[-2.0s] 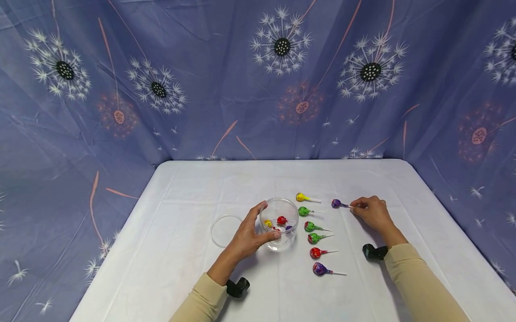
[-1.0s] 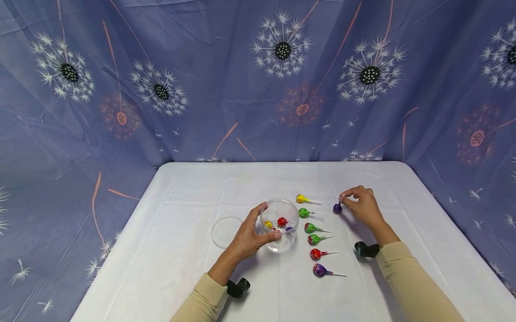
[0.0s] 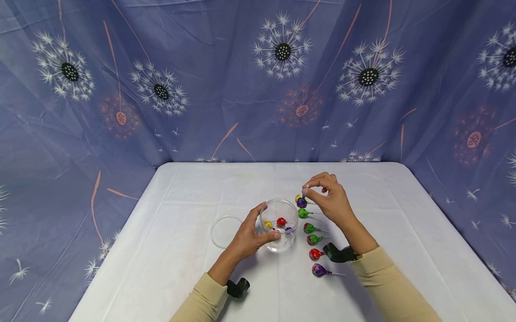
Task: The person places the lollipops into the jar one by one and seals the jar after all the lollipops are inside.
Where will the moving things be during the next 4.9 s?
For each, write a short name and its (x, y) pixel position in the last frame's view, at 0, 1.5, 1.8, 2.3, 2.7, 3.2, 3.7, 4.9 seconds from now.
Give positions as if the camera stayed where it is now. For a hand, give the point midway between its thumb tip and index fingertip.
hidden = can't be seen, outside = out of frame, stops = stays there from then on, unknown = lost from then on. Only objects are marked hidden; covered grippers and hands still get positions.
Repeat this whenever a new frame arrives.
purple lollipop: (302, 202) (276, 228) stops
right hand: (309, 191) (283, 210) (295, 208) (312, 215) (325, 230) (336, 260) (339, 273) (335, 269)

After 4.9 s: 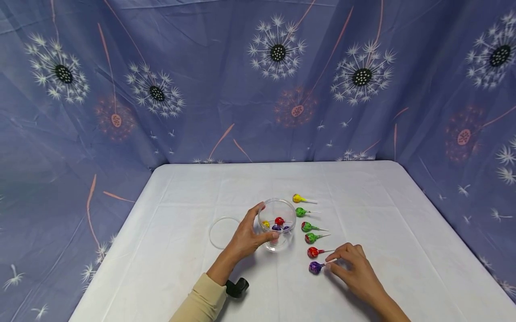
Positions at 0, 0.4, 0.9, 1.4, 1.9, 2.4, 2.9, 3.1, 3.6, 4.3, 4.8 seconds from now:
purple lollipop: (316, 267) (316, 255) (303, 219) (289, 208) (275, 212) (271, 219) stops
right hand: (332, 266) (323, 249) (310, 213) (294, 200) (280, 204) (277, 207) (292, 203) (300, 204) (317, 219) (330, 240) (332, 250)

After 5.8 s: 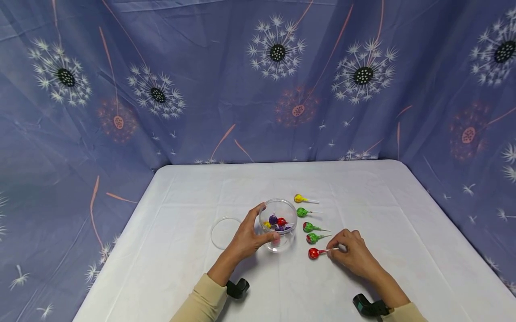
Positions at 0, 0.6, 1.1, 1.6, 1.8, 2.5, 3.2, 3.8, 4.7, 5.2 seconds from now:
red lollipop: (314, 253) (316, 252) (310, 230) (296, 209) (290, 208) (277, 217) (276, 243) stops
right hand: (333, 253) (325, 245) (317, 222) (300, 200) (294, 199) (280, 209) (283, 208) (306, 210) (330, 234) (332, 237)

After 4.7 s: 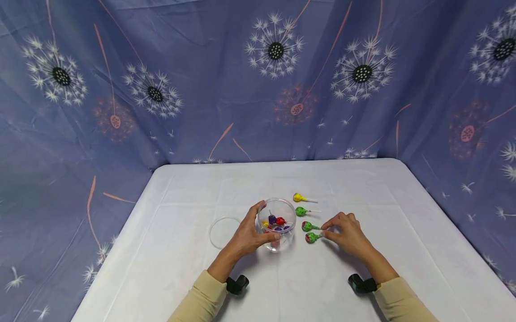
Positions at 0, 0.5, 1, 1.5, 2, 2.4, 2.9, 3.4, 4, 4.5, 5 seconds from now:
green lollipop: (312, 237) (312, 238) (311, 238) (315, 235) (315, 221) (299, 209) (282, 211) (277, 216) (272, 225) stops
right hand: (329, 233) (331, 236) (331, 235) (327, 227) (321, 211) (305, 199) (286, 200) (279, 207) (285, 207) (306, 207) (323, 219)

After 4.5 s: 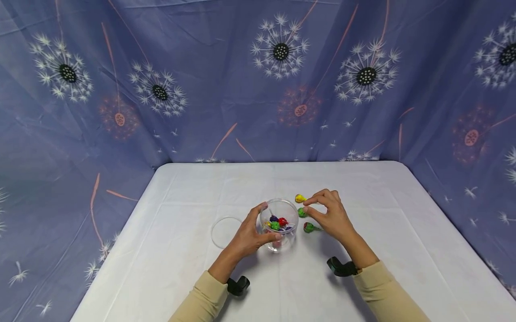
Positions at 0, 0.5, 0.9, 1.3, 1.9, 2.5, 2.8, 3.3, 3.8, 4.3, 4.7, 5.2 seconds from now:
green lollipop: (310, 227) (310, 227) (310, 227) (310, 227) (310, 227) (310, 227) (324, 228) (311, 212) (294, 210) (284, 216) (284, 220) (285, 226)
right hand: (309, 208) (325, 220) (331, 230) (331, 231) (330, 232) (328, 223) (326, 218) (319, 203) (300, 199) (287, 207) (287, 211) (289, 207)

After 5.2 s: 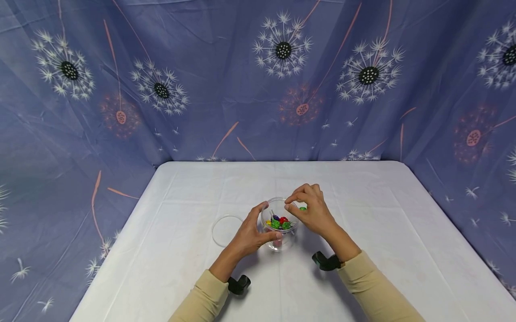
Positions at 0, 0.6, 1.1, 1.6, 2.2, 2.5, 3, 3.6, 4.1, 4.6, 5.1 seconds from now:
green lollipop: (303, 209) (303, 209) (303, 209) (303, 209) (306, 212) (315, 215) (309, 203) (294, 206) (285, 211) (281, 216) (280, 219)
right hand: (291, 207) (312, 200) (321, 207) (323, 213) (322, 209) (321, 206) (316, 195) (301, 195) (289, 203) (286, 208) (289, 204)

